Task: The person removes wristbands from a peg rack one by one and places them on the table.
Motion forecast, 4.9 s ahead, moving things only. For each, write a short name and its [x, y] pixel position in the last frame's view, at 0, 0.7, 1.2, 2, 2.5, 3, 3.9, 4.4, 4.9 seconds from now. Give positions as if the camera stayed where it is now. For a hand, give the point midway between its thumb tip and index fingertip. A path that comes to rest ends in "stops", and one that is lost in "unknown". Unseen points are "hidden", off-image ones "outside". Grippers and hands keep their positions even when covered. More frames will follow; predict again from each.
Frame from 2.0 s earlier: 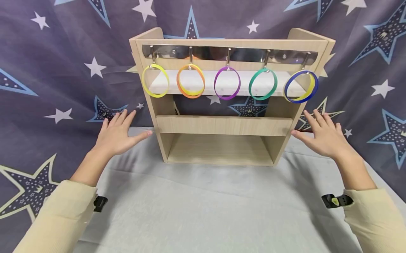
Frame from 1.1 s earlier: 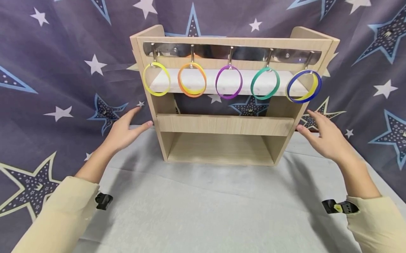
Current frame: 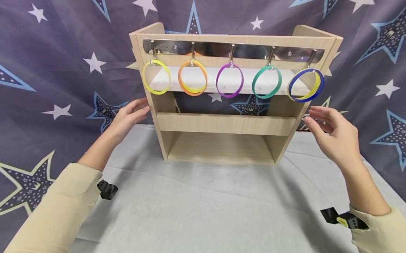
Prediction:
right hand: [303, 114] [272, 109] [236, 107] [197, 103] [178, 101] [166, 97] [163, 89] [158, 86] [160, 84]

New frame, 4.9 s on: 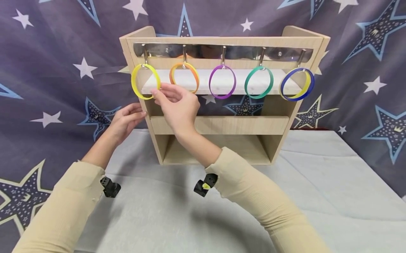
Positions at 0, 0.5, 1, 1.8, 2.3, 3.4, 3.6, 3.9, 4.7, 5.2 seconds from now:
yellow wristband: [146, 82] [143, 76] [145, 82] [153, 110] [153, 126] [153, 152] [155, 155] [159, 162] [155, 179] [153, 183]
right hand: [153, 88] [152, 82] [155, 86] [161, 109] [160, 123] [159, 147] [160, 151] [163, 158] [159, 175] [157, 177]

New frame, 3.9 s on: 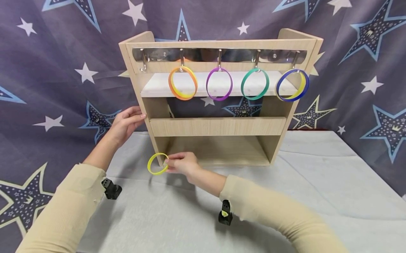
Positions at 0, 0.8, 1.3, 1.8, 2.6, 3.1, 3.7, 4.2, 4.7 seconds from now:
yellow wristband: [159, 164] [155, 181] [153, 185] stops
right hand: [162, 160] [159, 177] [157, 179] [158, 180] [164, 176] [169, 163] [175, 148] [178, 134] [180, 122]

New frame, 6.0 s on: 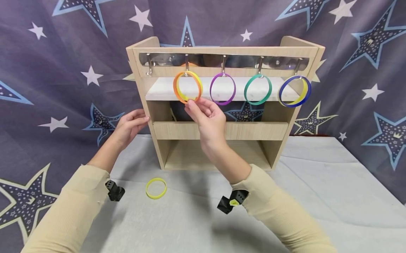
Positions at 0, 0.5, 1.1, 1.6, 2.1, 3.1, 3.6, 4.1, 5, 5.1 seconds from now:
orange wristband: [188, 87] [186, 86] [184, 86] [180, 95] [173, 113] [174, 140] [174, 159] [176, 169] [177, 190] [177, 190]
right hand: [187, 101] [191, 97] [191, 98] [187, 102] [182, 115] [180, 136] [179, 152] [179, 162] [180, 180] [179, 180]

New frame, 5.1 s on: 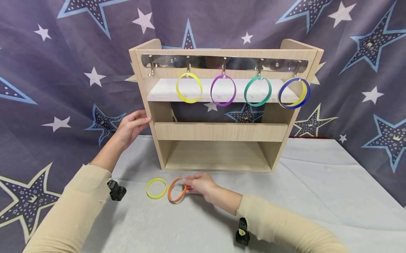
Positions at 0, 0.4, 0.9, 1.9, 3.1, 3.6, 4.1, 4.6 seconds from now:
right hand: [179, 181] [181, 179] [183, 179] [182, 168] [192, 131] [195, 123] [197, 114] [194, 105]

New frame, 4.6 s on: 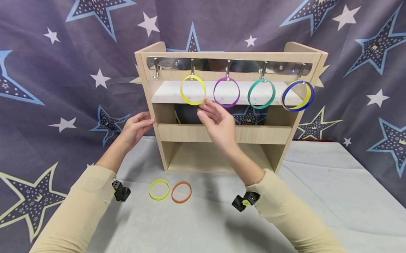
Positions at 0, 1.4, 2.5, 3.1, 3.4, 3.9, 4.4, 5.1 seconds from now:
yellow wristband: [193, 90] [191, 87] [179, 113] [179, 130] [182, 137] [196, 147] [200, 163] [203, 182]
right hand: [197, 107] [194, 100] [188, 115] [186, 129] [189, 136] [202, 146] [205, 160] [205, 177]

